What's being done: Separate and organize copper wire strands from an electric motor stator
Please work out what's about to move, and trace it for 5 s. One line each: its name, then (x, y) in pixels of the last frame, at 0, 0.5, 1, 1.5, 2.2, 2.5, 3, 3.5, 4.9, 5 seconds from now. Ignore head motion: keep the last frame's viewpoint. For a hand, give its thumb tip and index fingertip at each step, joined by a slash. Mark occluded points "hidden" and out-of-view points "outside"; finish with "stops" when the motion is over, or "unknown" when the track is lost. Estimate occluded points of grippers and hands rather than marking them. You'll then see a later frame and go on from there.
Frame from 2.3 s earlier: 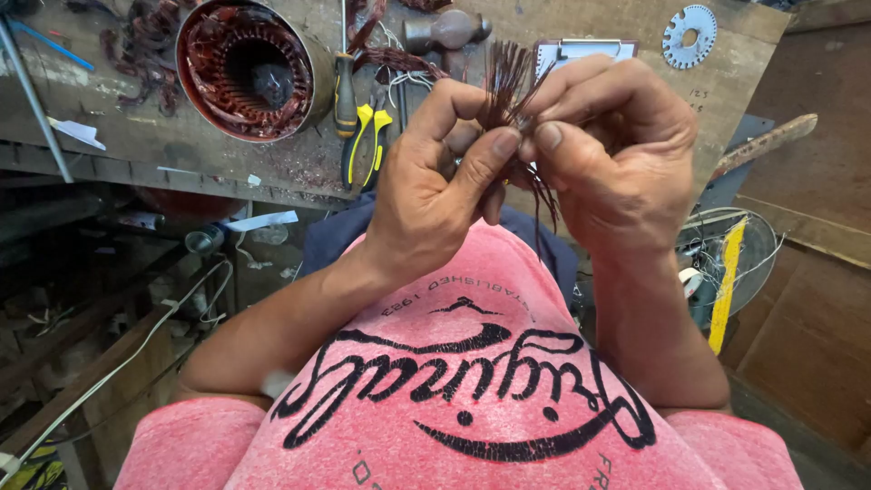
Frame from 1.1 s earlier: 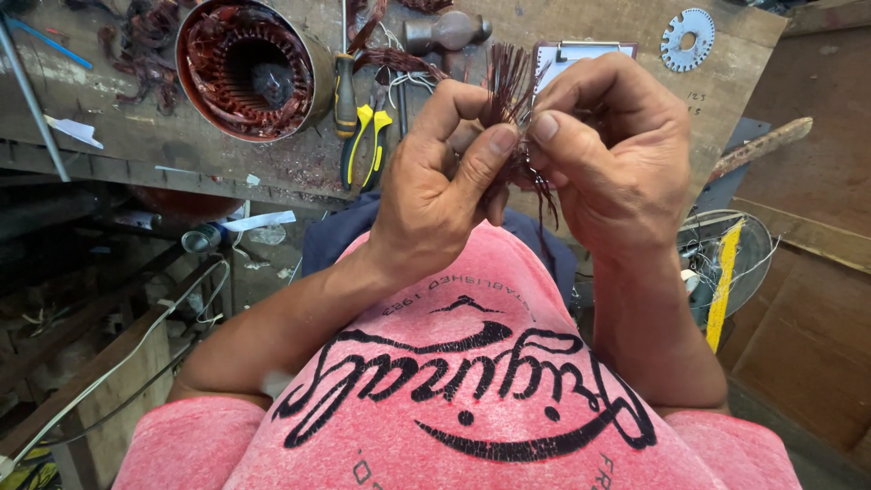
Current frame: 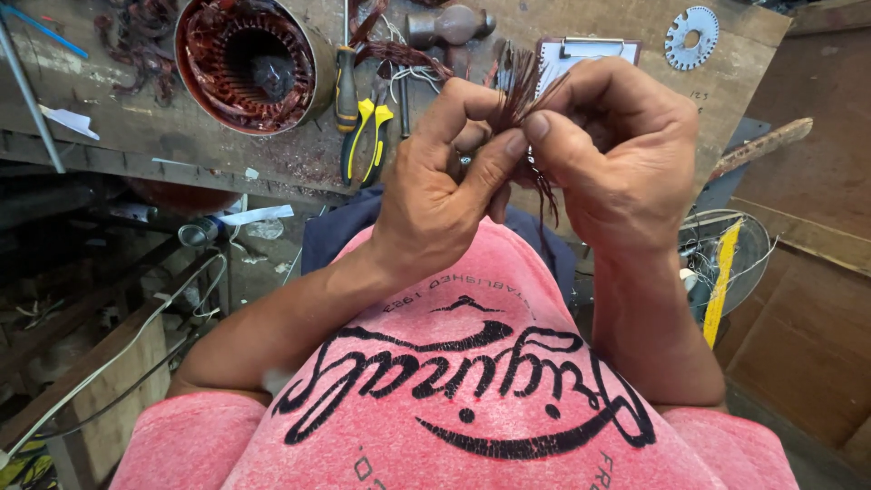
bundle of copper wire strands: (520, 122) (522, 123) (522, 122) (519, 118) (516, 127) (513, 128) (498, 139) (509, 120) (524, 133) (526, 140)
left hand: (522, 135)/(512, 126) (521, 137)/(514, 131) (524, 136)/(517, 127) (518, 132)/(513, 121) (519, 132)/(512, 126) (515, 127)/(511, 126) (492, 111)/(499, 120) (524, 118)/(513, 134) (542, 141)/(532, 152) (546, 148)/(534, 163)
right hand: (531, 114)/(550, 115) (541, 118)/(556, 118) (539, 114)/(558, 113) (546, 106)/(559, 107) (537, 118)/(542, 128) (536, 124)/(539, 132) (533, 123)/(545, 121) (549, 114)/(563, 109) (560, 164)/(572, 123) (559, 161)/(567, 159)

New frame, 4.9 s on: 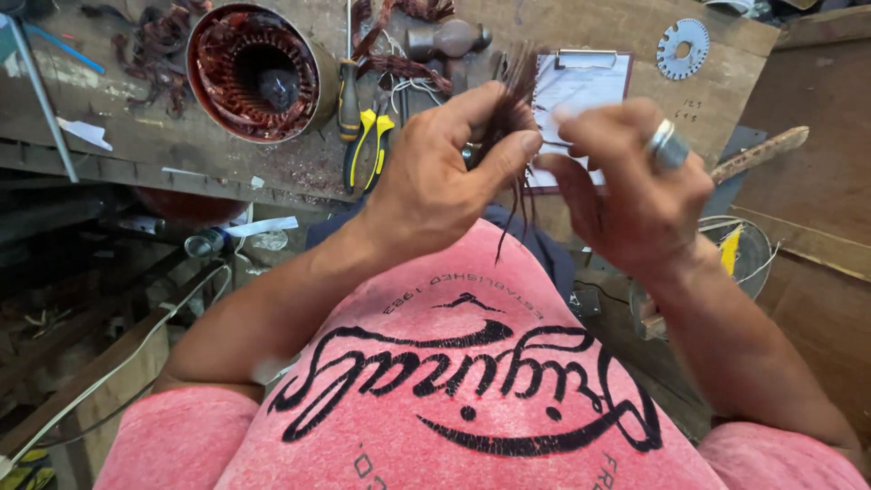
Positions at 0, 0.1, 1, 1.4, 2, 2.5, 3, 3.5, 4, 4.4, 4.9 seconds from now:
bundle of copper wire strands: (514, 128) (517, 136) (524, 321) (459, 299) (478, 285) (492, 252) (486, 232) (487, 226) (487, 232) (482, 223) (481, 223)
left hand: (531, 134)/(523, 146) (536, 141)/(525, 157) (545, 330)/(531, 331) (469, 303)/(465, 312) (475, 289)/(483, 281) (497, 265)/(484, 258) (488, 237)/(474, 227) (479, 235)/(469, 227) (485, 238)/(478, 223) (476, 227)/(477, 217) (479, 230)/(473, 216)
right hand: (550, 158)/(560, 119) (549, 155)/(557, 154) (563, 349)/(572, 336) (508, 350)/(516, 333) (482, 294)/(504, 245) (501, 241)/(520, 232) (490, 247)/(517, 189) (494, 217)/(502, 212) (501, 240)/(502, 216) (498, 221)/(507, 205) (494, 211)/(507, 206)

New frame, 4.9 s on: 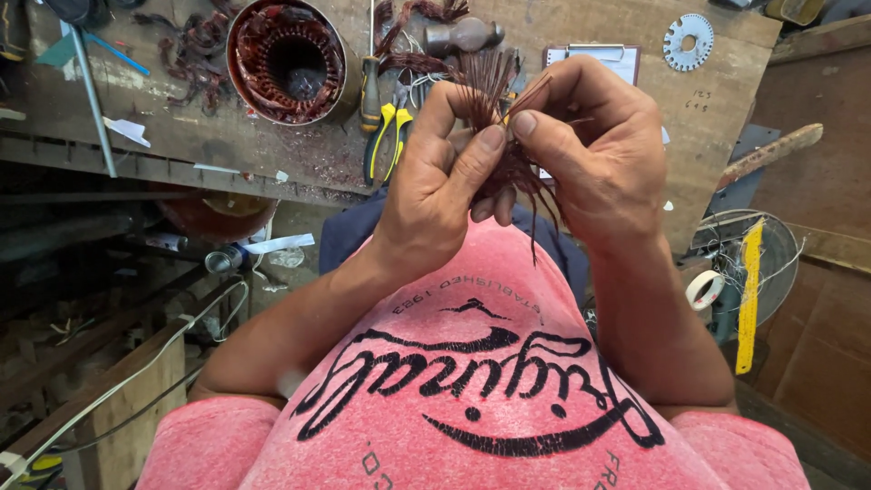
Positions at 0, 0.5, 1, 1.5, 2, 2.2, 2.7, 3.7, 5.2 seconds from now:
bundle of copper wire strands: (502, 131) (505, 132) (504, 134) (498, 136) (496, 136) (490, 132) (489, 129) (482, 121) (476, 112)
left hand: (501, 133)/(495, 127) (499, 135)/(492, 129) (499, 139)/(493, 129) (496, 134)/(485, 123) (485, 125)/(480, 120) (484, 120)/(478, 115) (485, 119)/(476, 116) (475, 117)/(462, 111) (464, 103)/(466, 101)
right hand: (515, 113)/(527, 116) (526, 113)/(542, 101) (522, 116)/(536, 104) (509, 121)/(521, 113) (508, 123)/(518, 105) (513, 110)/(527, 95) (503, 99)/(515, 85) (500, 95)/(532, 73) (492, 93)/(504, 75)

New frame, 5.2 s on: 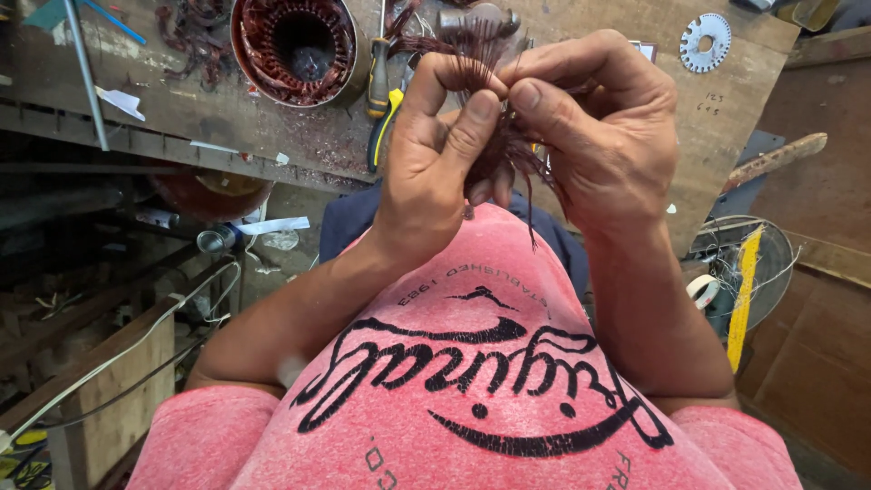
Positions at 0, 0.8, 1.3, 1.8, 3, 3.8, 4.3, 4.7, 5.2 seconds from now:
left hand: (490, 99)/(490, 96) (505, 107)/(497, 102) (493, 101)/(487, 99) (509, 106)/(496, 113) (516, 111)/(499, 122) (516, 114)/(501, 125) (508, 107)/(494, 107) (502, 100)/(489, 104) (510, 114)/(500, 120)
right hand: (520, 91)/(533, 72) (518, 74)/(538, 69) (529, 89)/(561, 80) (519, 86)/(530, 65) (522, 81)/(543, 80) (529, 84)/(546, 79) (539, 86)/(553, 83) (546, 96)/(563, 75) (535, 76)/(541, 58)

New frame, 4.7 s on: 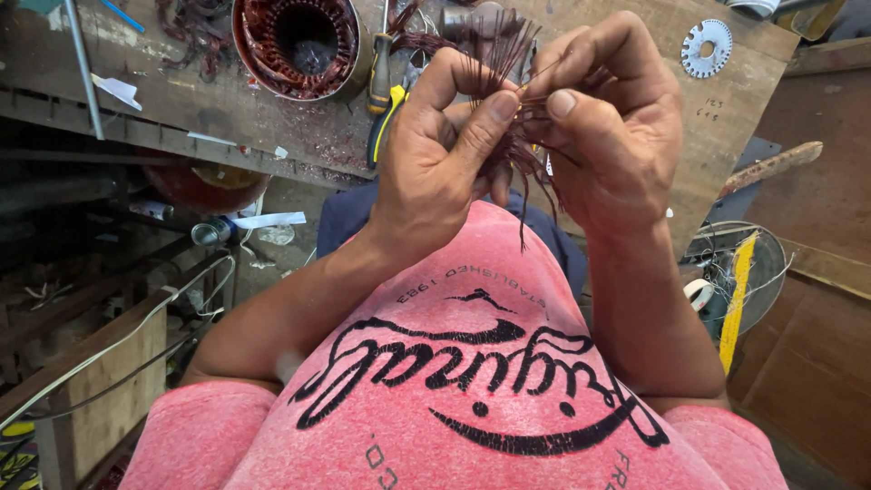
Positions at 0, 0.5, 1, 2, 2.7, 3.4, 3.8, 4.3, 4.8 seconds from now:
left hand: (512, 98)/(498, 102) (520, 112)/(509, 118) (518, 115)/(511, 115) (507, 91)/(506, 111) (498, 86)/(500, 102) (503, 87)/(505, 113) (492, 86)/(499, 107) (488, 82)/(494, 101) (496, 93)/(501, 109)
right hand: (557, 95)/(574, 75) (547, 75)/(551, 57) (550, 72)/(563, 70) (542, 71)/(563, 66) (524, 121)/(574, 54) (513, 110)/(560, 54) (514, 113)/(569, 69) (553, 118)/(580, 108) (548, 122)/(599, 115)

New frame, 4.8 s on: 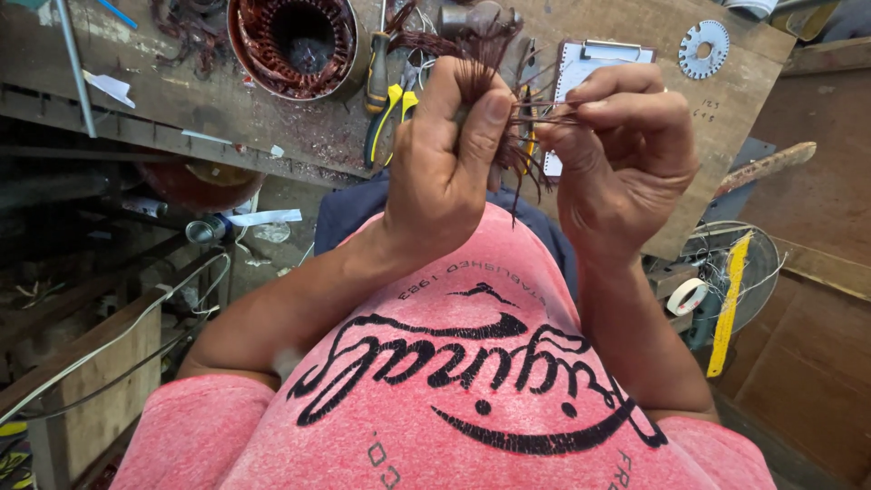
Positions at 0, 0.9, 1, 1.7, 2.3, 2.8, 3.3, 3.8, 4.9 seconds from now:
left hand: (498, 96)/(502, 111) (517, 102)/(516, 117) (518, 106)/(514, 117) (509, 95)/(510, 112) (509, 90)/(495, 116) (513, 86)/(503, 100) (531, 99)/(513, 111) (524, 107)/(495, 126) (532, 119)/(497, 135)
right hand: (549, 124)/(601, 118) (577, 115)/(617, 106) (575, 132)/(625, 87) (553, 136)/(617, 105) (555, 105)/(553, 116) (528, 132)/(521, 139) (554, 116)/(560, 91) (539, 126)/(546, 108) (552, 126)/(554, 131)

